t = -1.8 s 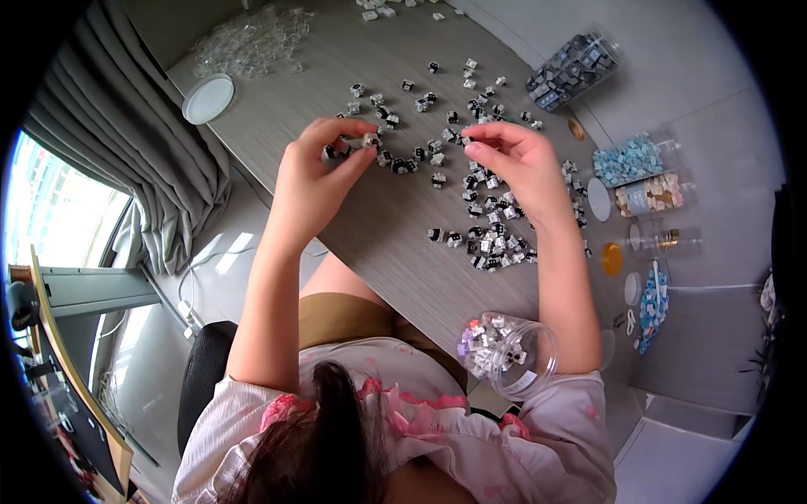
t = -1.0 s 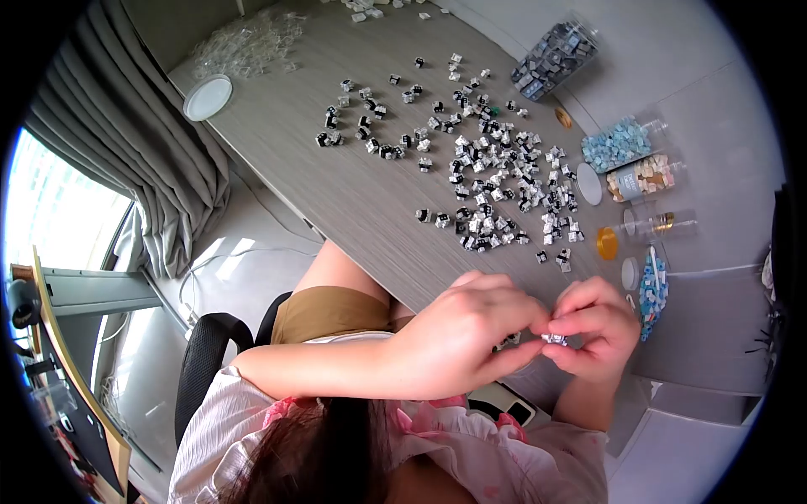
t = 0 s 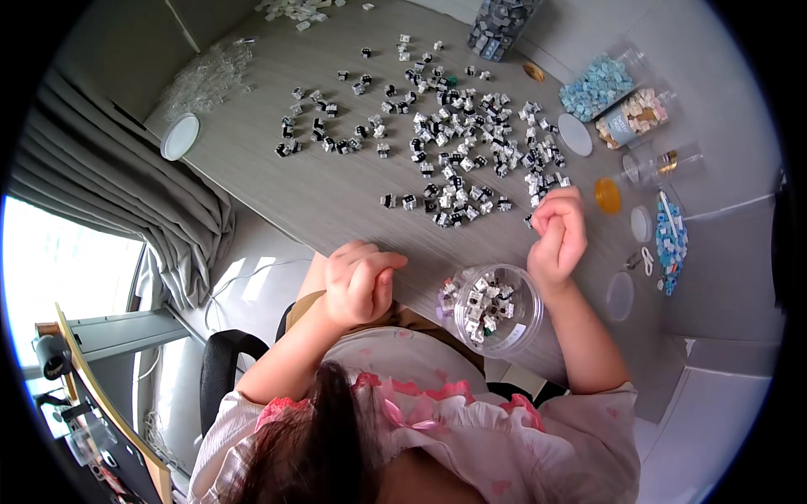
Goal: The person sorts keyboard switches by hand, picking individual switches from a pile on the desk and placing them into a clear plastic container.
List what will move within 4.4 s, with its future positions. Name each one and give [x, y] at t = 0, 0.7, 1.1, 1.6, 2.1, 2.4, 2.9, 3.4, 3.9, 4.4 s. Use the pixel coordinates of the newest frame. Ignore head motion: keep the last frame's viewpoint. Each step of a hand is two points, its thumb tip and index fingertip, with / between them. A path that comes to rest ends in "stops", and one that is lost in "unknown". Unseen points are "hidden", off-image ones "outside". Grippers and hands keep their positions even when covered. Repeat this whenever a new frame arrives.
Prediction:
white keyboard switch: hidden hidden hidden hidden [450, 203] [448, 191] [425, 164] [413, 176] [400, 190] [410, 221]
white keyboard switch: hidden hidden hidden hidden hidden [462, 187] [462, 187] [459, 183] [412, 173] [406, 211]
white keyboard switch: hidden hidden hidden hidden hidden hidden [472, 196] [486, 182] hidden hidden
left hand: [391, 262]/[394, 263] [384, 286]/[390, 281] [389, 288]/[395, 281] [435, 218]/[439, 195] [441, 214]/[438, 195] [444, 200]/[445, 184] [423, 171]/[434, 158] [451, 196]/[443, 177] [374, 153]/[411, 150] [383, 195]/[412, 182]
right hand: [552, 209]/[542, 215] [598, 191]/[596, 195] [529, 201]/[519, 196] [495, 224]/[488, 213] [481, 205]/[472, 191] [481, 207]/[479, 190] [473, 208]/[472, 192] [488, 187]/[495, 175] [502, 165]/[493, 154] [468, 165]/[476, 159]

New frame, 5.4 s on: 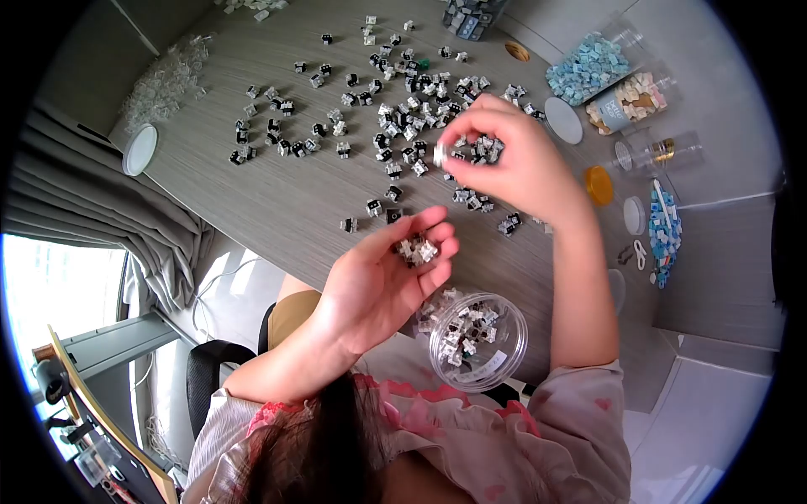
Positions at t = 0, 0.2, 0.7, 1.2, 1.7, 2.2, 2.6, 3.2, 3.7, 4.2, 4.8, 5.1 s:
white keyboard switch: [440, 155] [417, 258] [380, 236] [365, 224] [333, 222] [376, 232] [440, 304] hidden hidden hidden hidden hidden
white keyboard switch: hidden hidden [406, 139] [391, 148] [327, 187] hidden hidden hidden hidden hidden hidden hidden
white keyboard switch: hidden hidden hidden hidden [383, 110] [372, 181] [414, 259] hidden hidden hidden hidden hidden
white keyboard switch: hidden hidden hidden hidden hidden hidden hidden hidden hidden hidden [533, 122] [408, 178]
white keyboard switch: hidden hidden hidden hidden hidden hidden hidden hidden hidden hidden [483, 102] [431, 142]
left hand: [403, 216]/[441, 216] [399, 205]/[433, 203] [352, 189]/[390, 173] [338, 179]/[377, 160] [308, 176]/[334, 157] [341, 173]/[390, 154] [396, 199]/[445, 233] [516, 367]/[537, 356] [490, 253]/[493, 228] [461, 139]/[441, 123] [435, 98]/[468, 100] [406, 106]/[456, 113]
right hand: [450, 170]/[454, 152] [461, 175]/[450, 158] [425, 143]/[411, 125] [406, 156]/[399, 131] [398, 115]/[390, 99] [437, 201]/[423, 169] [548, 234]/[554, 234] [549, 190]/[548, 182] [482, 206]/[492, 193] [501, 128]/[499, 129] [483, 119]/[489, 110] [476, 107]/[455, 94]

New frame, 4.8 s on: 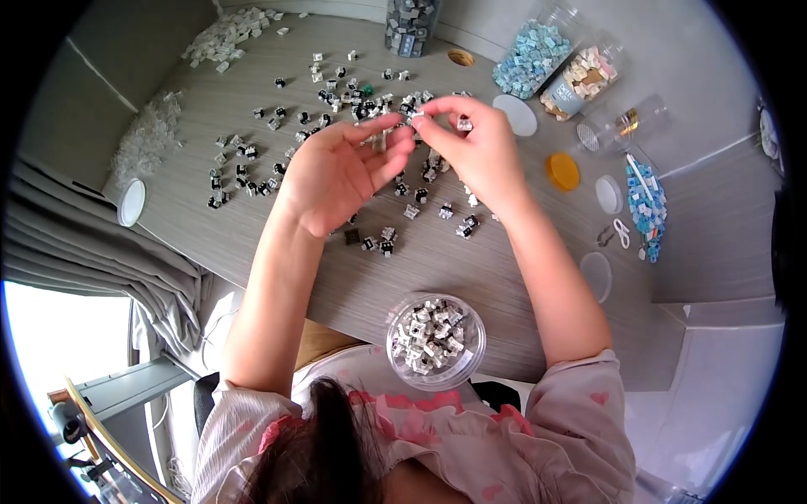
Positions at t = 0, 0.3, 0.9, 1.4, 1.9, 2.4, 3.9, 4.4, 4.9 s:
white keyboard switch: [464, 123] [356, 200] hidden hidden hidden hidden hidden hidden hidden
white keyboard switch: [412, 116] [371, 163] hidden hidden hidden hidden hidden hidden hidden
white keyboard switch: hidden hidden hidden hidden [444, 167] [427, 188] hidden hidden hidden
left hand: [364, 123]/[398, 118] [344, 135]/[388, 132] [261, 141]/[262, 130] [349, 133]/[365, 131] [350, 140]/[369, 131] [397, 162]/[424, 162] [344, 154]/[366, 140] [397, 160]/[415, 154] [341, 149]/[368, 141]
right hand: [414, 133]/[421, 122] [393, 124]/[374, 117] [408, 153]/[412, 139] [437, 132]/[433, 120] [452, 177]/[451, 160] [450, 188]/[432, 168] [444, 154]/[435, 146] [434, 168]/[421, 145] [469, 134]/[460, 107]

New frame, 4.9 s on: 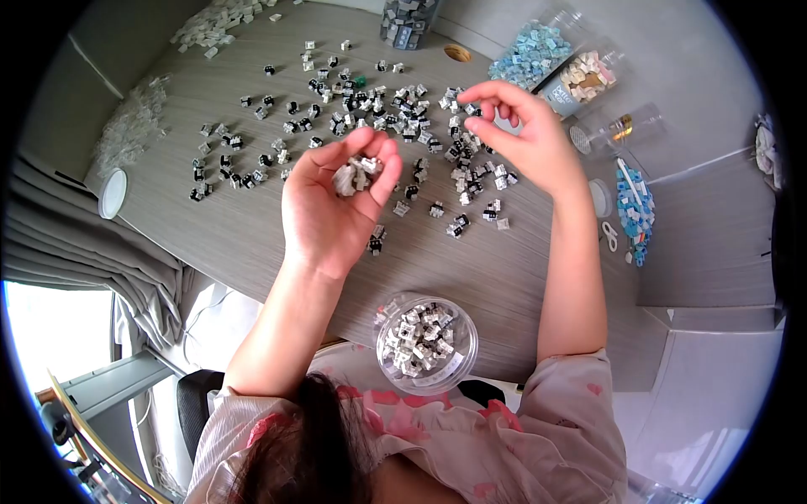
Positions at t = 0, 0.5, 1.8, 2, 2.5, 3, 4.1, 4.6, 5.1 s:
clear plastic container: [425, 343] [425, 343] [425, 343] [425, 343] [425, 343] [434, 341] [451, 335] stops
white switch with pink stem: [502, 224] [502, 224] [502, 224] [502, 224] [502, 224] [502, 224] [502, 224] [509, 234] [444, 349]
left hand: [333, 142]/[362, 134] [315, 140]/[324, 152] [493, 364]/[476, 341] [483, 362]/[483, 353] [394, 351]/[391, 314] [434, 392]/[454, 306] [420, 370]/[427, 272] [420, 369]/[432, 279] [424, 365]/[435, 275]
right hand: [467, 132]/[459, 104] [439, 148]/[439, 129] [506, 201]/[514, 192] [488, 209]/[499, 200] [434, 377]/[442, 365] [454, 194]/[447, 184] [539, 210]/[530, 203] [508, 252]/[510, 230] [482, 195]/[480, 177]

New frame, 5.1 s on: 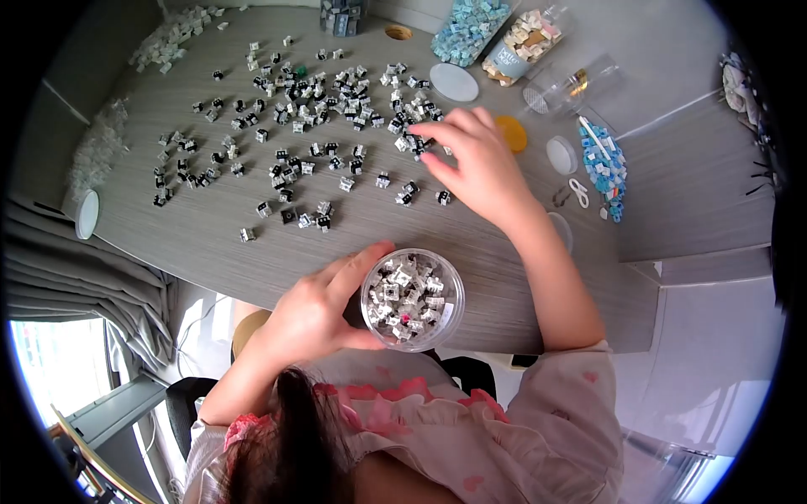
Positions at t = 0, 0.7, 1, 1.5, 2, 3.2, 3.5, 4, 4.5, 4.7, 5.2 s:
clear plastic container: [412, 300] [413, 298] [410, 298] [410, 299] [410, 299] [426, 298] [416, 283] stops
white switch with pink stem: [405, 320] [405, 318] [404, 318] [405, 318] [405, 318] [418, 320] [416, 314] [413, 304] stops
white keyboard switch: hidden [419, 171] [357, 234] [261, 249] [272, 252] hidden hidden hidden hidden hidden hidden
white keycap: hidden hidden hidden hidden [450, 148] [541, 3] hidden hidden hidden hidden hidden
left hand: [387, 339]/[382, 242] [387, 338]/[383, 241] [389, 343]/[383, 245] [320, 290]/[306, 287] [271, 265]/[263, 245] [428, 358]/[422, 231] [418, 338]/[395, 225] [422, 333]/[403, 225] stops
right hand: [425, 158]/[419, 141] [422, 185]/[428, 173] [465, 238]/[465, 233] [486, 143]/[487, 129] [461, 154]/[459, 132] [533, 13]/[541, 2] outside [441, 143]/[435, 129] [456, 168]/[451, 144] [444, 162]/[444, 142] [443, 159]/[443, 147]

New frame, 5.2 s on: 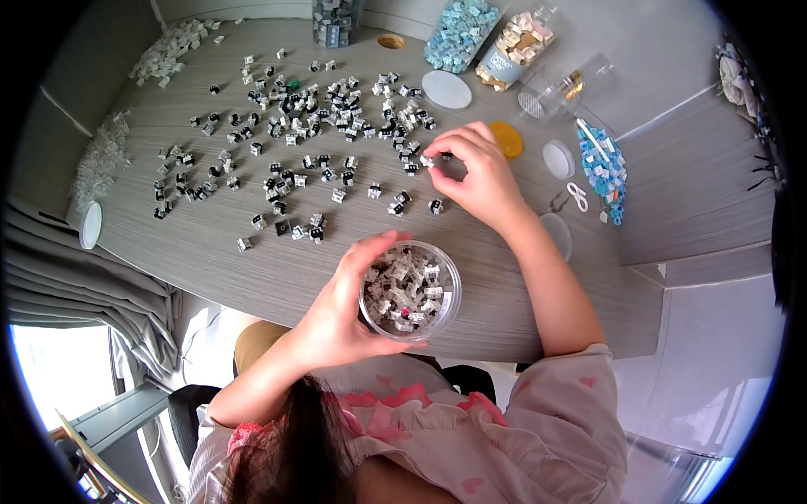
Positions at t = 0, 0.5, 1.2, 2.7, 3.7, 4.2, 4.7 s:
white keyboard switch: [427, 161] [420, 309] hidden hidden hidden hidden hidden
left hand: [416, 344]/[392, 234] [415, 344]/[394, 234] [412, 343]/[396, 233] [378, 202]/[373, 154] [330, 52]/[346, 58] [392, 105]/[370, 97] [391, 71]/[387, 85]
right hand: [434, 167]/[434, 156] [450, 295]/[444, 272] [428, 142]/[407, 133] [449, 101]/[434, 111] [437, 87]/[421, 87] [421, 122]/[429, 110] [468, 84]/[454, 92]

